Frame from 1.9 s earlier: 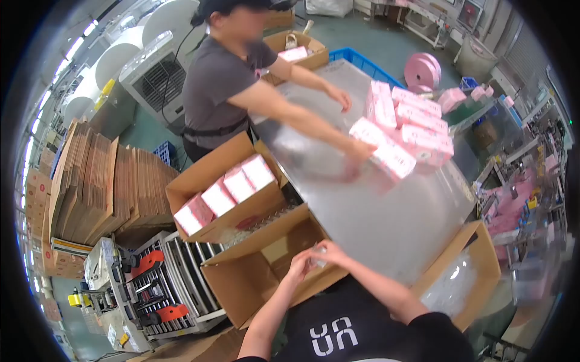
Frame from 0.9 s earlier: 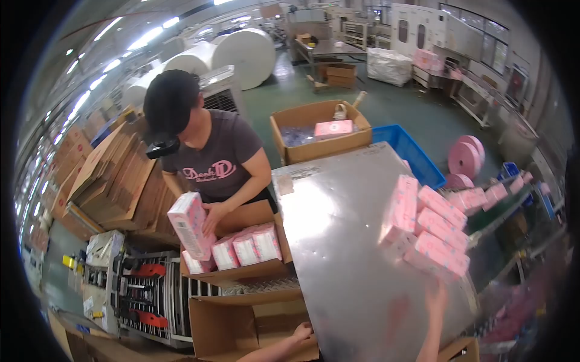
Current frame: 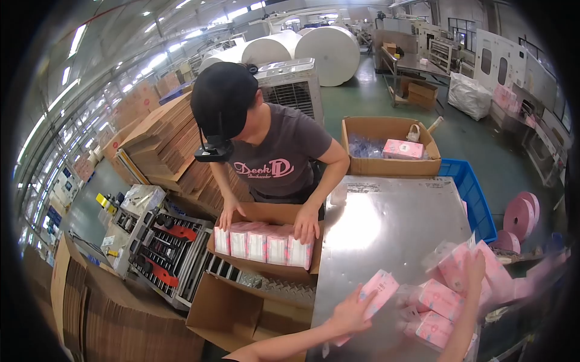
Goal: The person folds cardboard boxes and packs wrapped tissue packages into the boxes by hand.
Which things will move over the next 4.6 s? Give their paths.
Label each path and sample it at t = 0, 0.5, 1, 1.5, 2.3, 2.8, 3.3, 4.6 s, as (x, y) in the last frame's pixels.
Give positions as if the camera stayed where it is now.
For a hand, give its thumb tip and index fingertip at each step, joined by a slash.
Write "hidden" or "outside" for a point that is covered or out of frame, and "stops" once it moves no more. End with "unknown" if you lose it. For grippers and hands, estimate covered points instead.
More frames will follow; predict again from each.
bunch of pink tissue packs: (449, 294) (441, 293) (411, 320) outside (356, 324) (253, 331) (270, 322) (257, 323)
bunch of pink tissue packs: hidden hidden hidden hidden hidden (430, 294) (430, 294) (444, 299)
left hand: (371, 321)/(375, 289) (362, 316)/(366, 288) (369, 289)/(369, 263) (342, 356)/(344, 319) (256, 316)/(275, 298) (179, 309)/(186, 303) (238, 323)/(233, 300) (372, 315)/(386, 305)
right hand: (468, 255)/(478, 250) (477, 253)/(487, 254) (404, 277)/(416, 279) outside outside/(422, 347) outside/(285, 347) (278, 335)/(277, 315) (419, 336)/(445, 309)

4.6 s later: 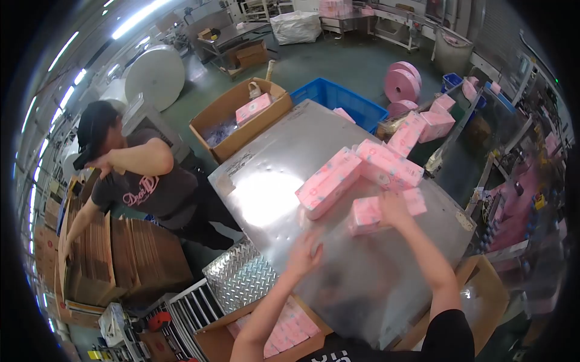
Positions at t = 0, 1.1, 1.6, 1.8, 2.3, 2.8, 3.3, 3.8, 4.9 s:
cardboard box: (263, 333) (263, 333) (263, 333) (263, 333) (263, 333) (263, 333) (263, 333) (263, 333) (232, 343)
bunch of pink tissue packs: (372, 186) (393, 255) (380, 260) (371, 266) (366, 277) (336, 293) (251, 357) (252, 346) (240, 339)
left hand: (319, 246)/(320, 229) (292, 264)/(268, 241) (294, 255)/(275, 229) (300, 273)/(285, 243) (302, 283)/(301, 277) (267, 331)/(267, 309) outside (228, 360)/(220, 342) (198, 358)/(196, 346)
right hand: (380, 226)/(379, 192) (375, 268)/(356, 261) (349, 234)/(346, 214) (375, 248)/(380, 212) (427, 266)/(418, 265) (414, 269)/(403, 259) (308, 360)/(296, 338) (288, 340)/(263, 328) (238, 320)/(252, 301)

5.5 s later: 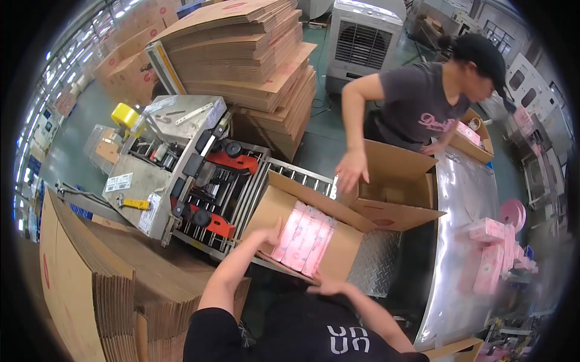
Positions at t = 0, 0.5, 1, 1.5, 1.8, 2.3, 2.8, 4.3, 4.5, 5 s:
cardboard box: (306, 233) (299, 237) (256, 200) (228, 187) (231, 223) (231, 223) (231, 223) hidden hidden hidden
cardboard box: (68, 281) (68, 281) (68, 281) (68, 281) (68, 281) (68, 281) (69, 333) (390, 281) (386, 280) (395, 281)
left hand: (281, 244)/(278, 219) (294, 237)/(294, 228) (252, 201)/(255, 193) (234, 225)/(225, 212) (286, 314)/(286, 313) (303, 325)/(304, 314) (103, 295)/(92, 283) (321, 296)/(309, 285) (315, 278)/(300, 277) (375, 325)/(388, 304)
right hand: (310, 294)/(315, 272) (344, 264)/(338, 265) (311, 243)/(307, 238) (306, 285)/(305, 275) (356, 297)/(357, 290) (382, 311)/(382, 302) (382, 318)/(382, 311) (438, 280)/(461, 279) (430, 297)/(452, 287) (408, 310)/(419, 281)

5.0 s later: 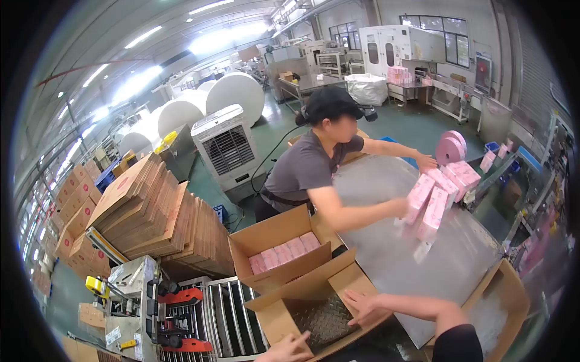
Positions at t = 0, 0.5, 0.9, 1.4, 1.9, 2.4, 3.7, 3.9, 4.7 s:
cardboard box: (317, 312) (320, 314) (323, 316) (255, 320) (322, 308) (296, 325) (316, 311) stops
left hand: (307, 355)/(307, 333) (297, 316)/(300, 311) (302, 326)/(296, 311) (196, 329)/(189, 325) (268, 333)/(264, 325) (237, 348)/(228, 336) (349, 342)/(352, 330) (347, 338)/(353, 330) (352, 299)/(357, 299)
right hand: (351, 325)/(347, 296) (357, 320)/(360, 307) (360, 312)/(381, 288) (313, 327)/(309, 326) (294, 351)/(290, 334) (364, 319)/(353, 309) (443, 343)/(458, 331) (461, 335)/(477, 325) (353, 314)/(366, 295)

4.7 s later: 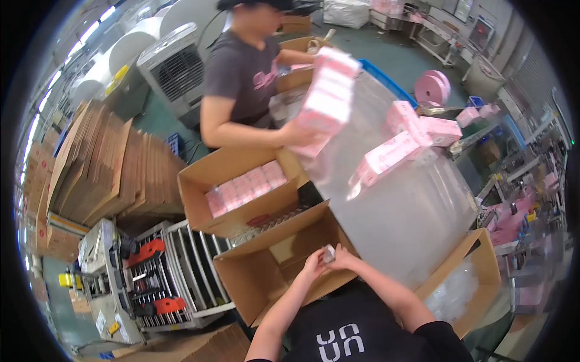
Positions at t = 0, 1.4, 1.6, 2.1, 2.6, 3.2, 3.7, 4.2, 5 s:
bunch of pink tissue packs: (403, 140) (360, 150) (362, 149) (375, 150) (403, 168) (390, 205) (388, 208) (279, 256) (281, 259)
left hand: (323, 248)/(328, 247) (366, 149)/(345, 135) (368, 152)/(349, 137) (373, 165)/(355, 145) (376, 167)/(354, 144) (366, 205)/(353, 201) (348, 220)/(342, 203) (234, 302)/(231, 286) (273, 255)/(259, 245)
right hand: (325, 267)/(338, 243) (420, 111)/(424, 111) (419, 117)/(424, 122) (420, 159)/(416, 141) (413, 193)/(405, 171) (407, 190)/(397, 192) (426, 184)/(414, 181) (357, 260)/(348, 243) (311, 242)/(298, 229)

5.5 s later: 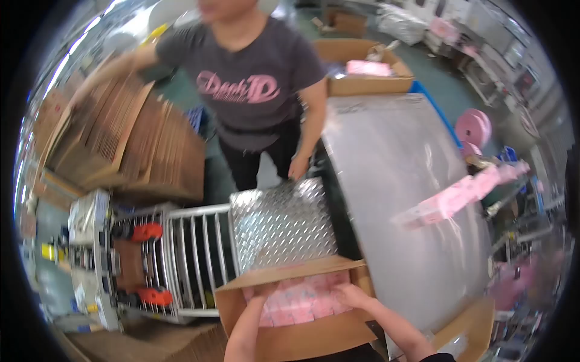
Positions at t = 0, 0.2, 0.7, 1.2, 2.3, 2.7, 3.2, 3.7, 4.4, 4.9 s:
bunch of pink tissue packs: (449, 201) (449, 201) (413, 221) (422, 225) (429, 240) (432, 239) (437, 241) (430, 244) (427, 259) (294, 337)
left hand: (282, 282)/(274, 273) (302, 289)/(295, 280) (417, 250)/(415, 222) (427, 239)/(407, 204) (424, 249)/(405, 224) (420, 247)/(402, 222) (416, 255)/(394, 227) (396, 248)/(380, 248) (364, 314)/(359, 271) (239, 359)/(234, 340)
right hand: (342, 295)/(342, 290) (417, 256)/(413, 242) (453, 219)/(447, 189) (471, 198)/(471, 176) (465, 186)/(466, 182) (453, 238)/(455, 218) (470, 182)/(484, 174) (477, 225)/(466, 225) (489, 257)/(482, 242) (357, 340)/(352, 317)

